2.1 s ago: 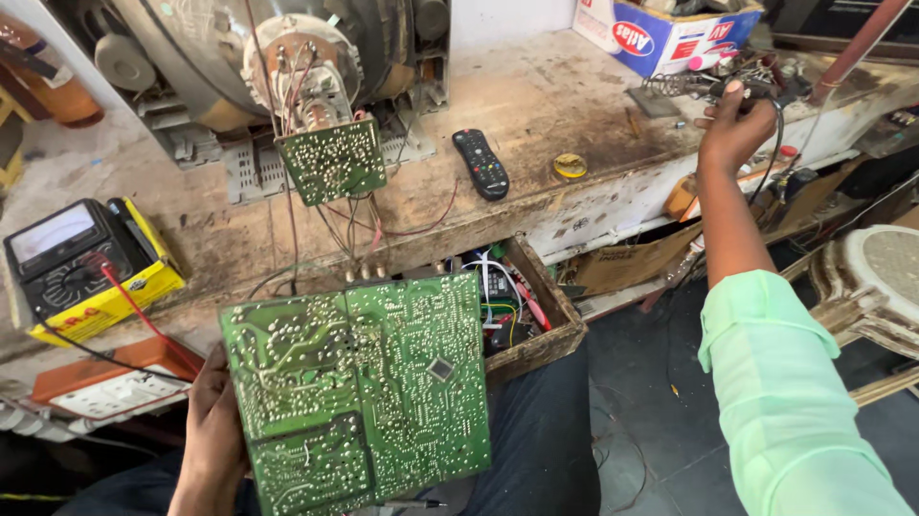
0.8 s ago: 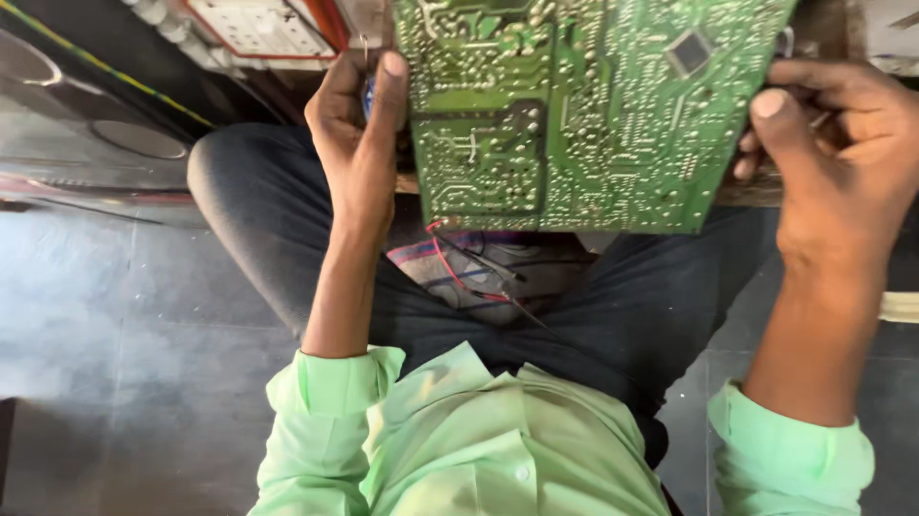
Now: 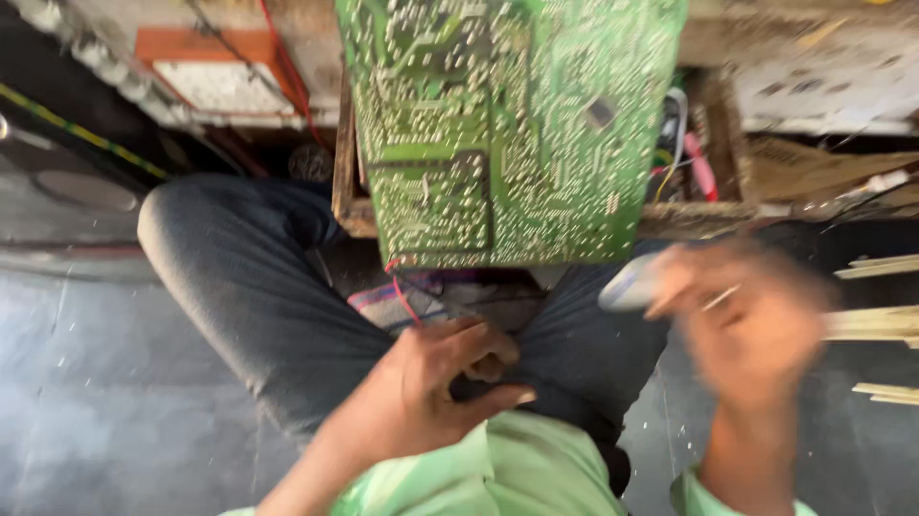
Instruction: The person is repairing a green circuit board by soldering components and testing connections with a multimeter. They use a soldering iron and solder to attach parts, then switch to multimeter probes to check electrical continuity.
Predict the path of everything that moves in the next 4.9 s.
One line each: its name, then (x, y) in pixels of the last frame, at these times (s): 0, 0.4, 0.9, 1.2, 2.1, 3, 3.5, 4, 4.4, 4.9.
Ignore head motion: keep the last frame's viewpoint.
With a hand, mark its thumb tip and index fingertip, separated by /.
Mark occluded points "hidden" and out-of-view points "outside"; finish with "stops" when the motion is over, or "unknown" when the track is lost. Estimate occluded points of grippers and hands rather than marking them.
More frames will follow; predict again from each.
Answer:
blue solder spool: (632, 284) (688, 187) (674, 185) stops
red multimeter probe: hidden hidden hidden (452, 347) (597, 310) (649, 185) (642, 193) (634, 191) (622, 188) (621, 191)
black multimeter probe: hidden hidden hidden hidden (445, 353) (525, 213) (538, 208) (532, 210) (525, 218) (529, 211)
left hand: (516, 396)/(502, 355) (461, 349)/(472, 318) (446, 338)/(451, 332) (433, 364)/(428, 357) (437, 316)/(459, 247) (572, 170)/(572, 131) (573, 176)/(586, 134) (568, 174)/(584, 136) (557, 178)/(568, 145) (555, 179)/(569, 144)
right hand: (676, 277)/(679, 270) (720, 205)/(724, 186) (723, 238)/(726, 221) (574, 347)/(571, 332) (593, 348)/(608, 332) (618, 152)/(637, 115) (610, 155)/(625, 117) (601, 157)/(618, 116) (593, 155)/(606, 117) (589, 156)/(601, 119)

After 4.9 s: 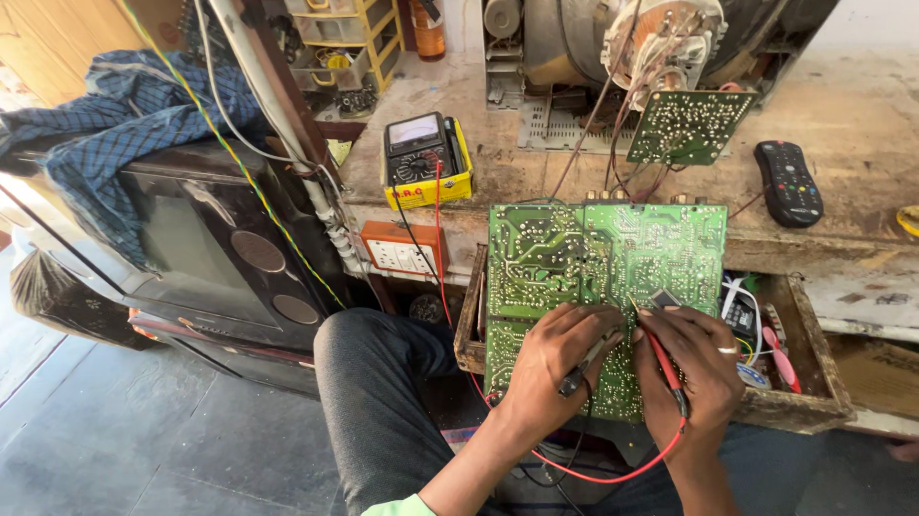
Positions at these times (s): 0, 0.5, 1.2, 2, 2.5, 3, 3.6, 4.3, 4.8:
left hand: (610, 343)/(619, 322) (618, 334)/(617, 307) (624, 327)/(627, 303) (621, 325)/(626, 301) (617, 324)/(620, 303) (619, 326)/(619, 304) (616, 333)/(619, 313) stops

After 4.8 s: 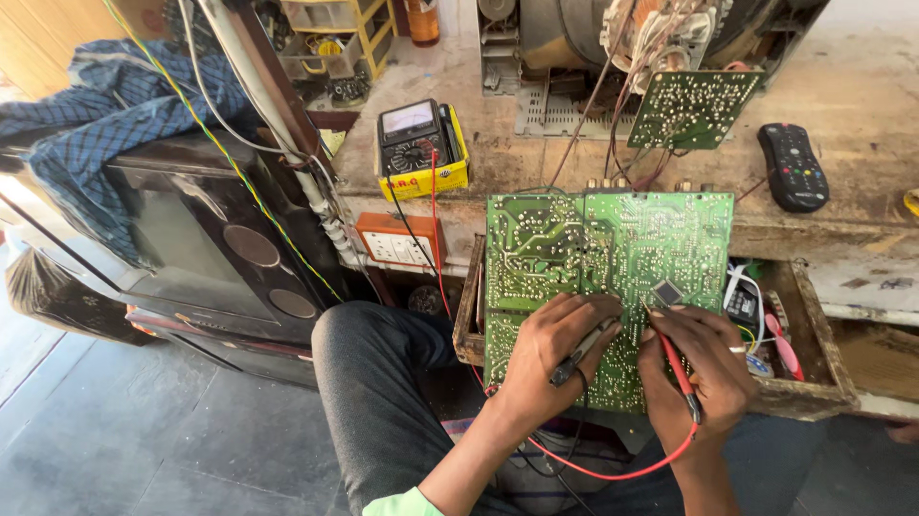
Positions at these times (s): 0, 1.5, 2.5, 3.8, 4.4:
red multimeter probe: (676, 365) (673, 364) (679, 369) (687, 373) (697, 373)
black multimeter probe: (582, 350) (584, 350) (573, 354) (535, 414) (595, 375)
left hand: (613, 331)/(617, 311) (614, 330)/(621, 310) (613, 332)/(616, 310) (581, 392)/(579, 372) (625, 354)/(631, 329)
right hand: (651, 332)/(656, 312) (649, 330)/(655, 308) (657, 333)/(663, 317) (660, 336)/(667, 323) (676, 339)/(680, 328)

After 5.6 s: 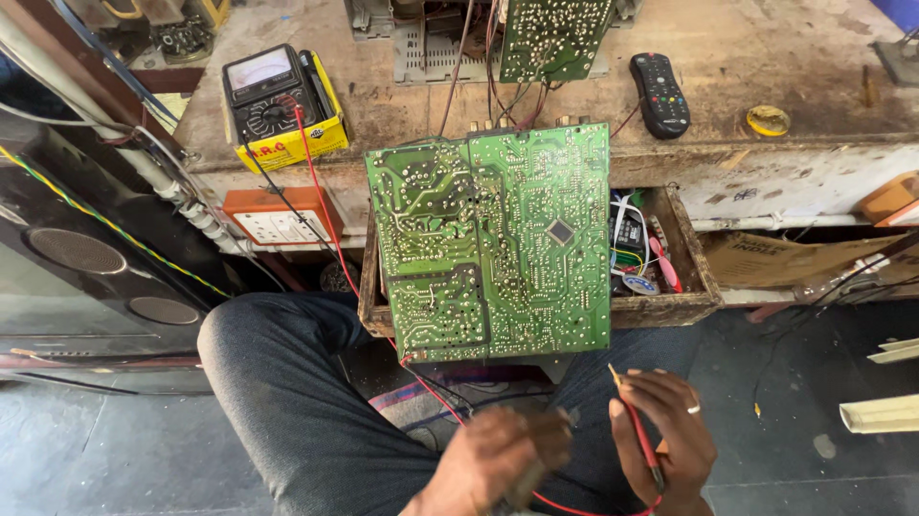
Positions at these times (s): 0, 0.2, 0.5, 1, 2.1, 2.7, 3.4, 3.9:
red multimeter probe: (640, 433) (640, 397) (614, 331) (620, 317) (611, 328) (598, 329) (602, 328) (592, 494)
black multimeter probe: (528, 476) (488, 414) (498, 356) (506, 337) (524, 336) (510, 335) (513, 334) (539, 483)
left hand: (556, 457)/(559, 445) (529, 380)/(522, 359) (531, 321)/(527, 294) (530, 312)/(537, 284) (547, 309)/(559, 279) (537, 307)/(541, 286) (533, 316)/(538, 291) (563, 442)/(566, 409)
right hand: (615, 397)/(625, 383) (613, 366)/(625, 349) (589, 307)/(600, 289) (592, 291)/(601, 273) (577, 299)/(583, 281) (562, 301)/(570, 281) (568, 299)/(574, 284) (560, 430)/(561, 422)

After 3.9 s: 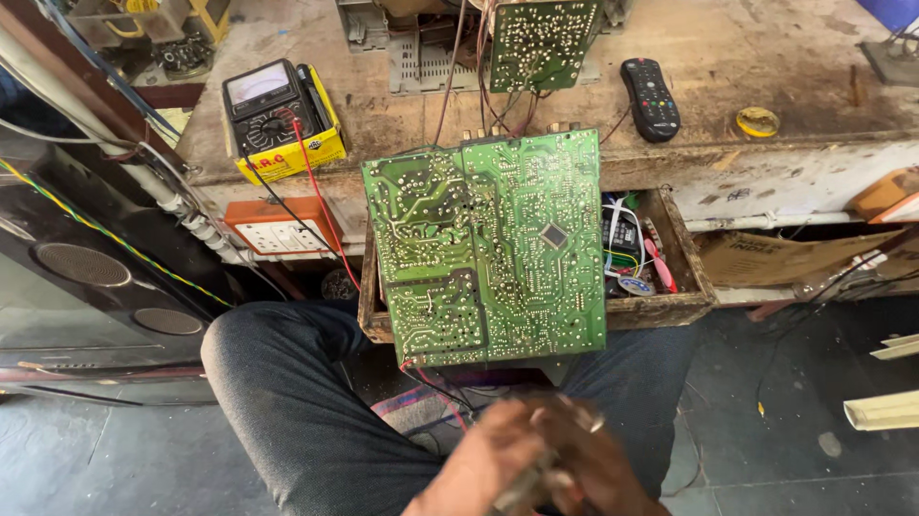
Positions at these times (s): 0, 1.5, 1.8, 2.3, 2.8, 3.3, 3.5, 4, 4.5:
soldering iron: hidden hidden hidden (916, 99) (875, 124) (706, 345) (658, 362) (667, 353) (660, 338)
blue solder spool: (636, 287) (636, 287) (636, 287) (633, 316) (630, 354) (625, 406) (592, 416) (577, 406) (551, 390)
left hand: (547, 443)/(549, 410) (340, 248)/(340, 232) (406, 291)/(407, 279) (687, 310)/(697, 277) (692, 309)/(710, 289) (683, 400)/(682, 403) (648, 412)/(648, 410) (631, 403)/(627, 405) (602, 389)/(596, 386)

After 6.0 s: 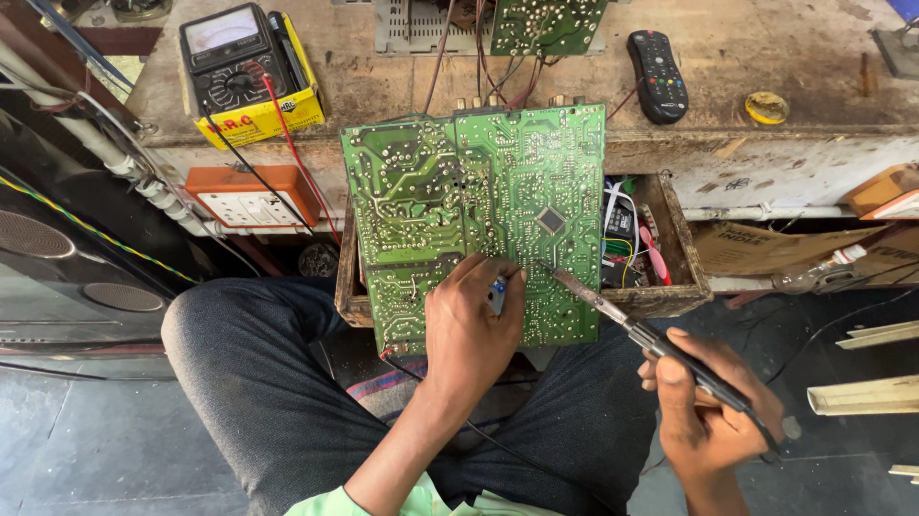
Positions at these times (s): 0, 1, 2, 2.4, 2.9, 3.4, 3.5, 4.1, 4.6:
soldering iron: (649, 338) (650, 320) (627, 335) (635, 330) (639, 332) (639, 332) (641, 330) (643, 328) (865, 390)
blue solder spool: (498, 294) (497, 297) (493, 296) (492, 296) (492, 294) (493, 294) (492, 294) (495, 296) (639, 268)
left hand: (519, 274)/(513, 271) (516, 276)/(512, 276) (512, 277)/(509, 277) (514, 277)/(510, 277) (516, 273)/(510, 276) (516, 274)/(511, 273) (518, 274)/(512, 272) (520, 275)/(514, 276) (674, 261)/(667, 249)
right hand: (671, 354)/(681, 328) (662, 332)/(678, 305) (625, 334)/(656, 325) (640, 329)/(663, 320) (653, 328)/(666, 317) (653, 324)/(667, 321) (652, 323)/(665, 318) (658, 318)/(670, 312) (914, 421)/(915, 402)

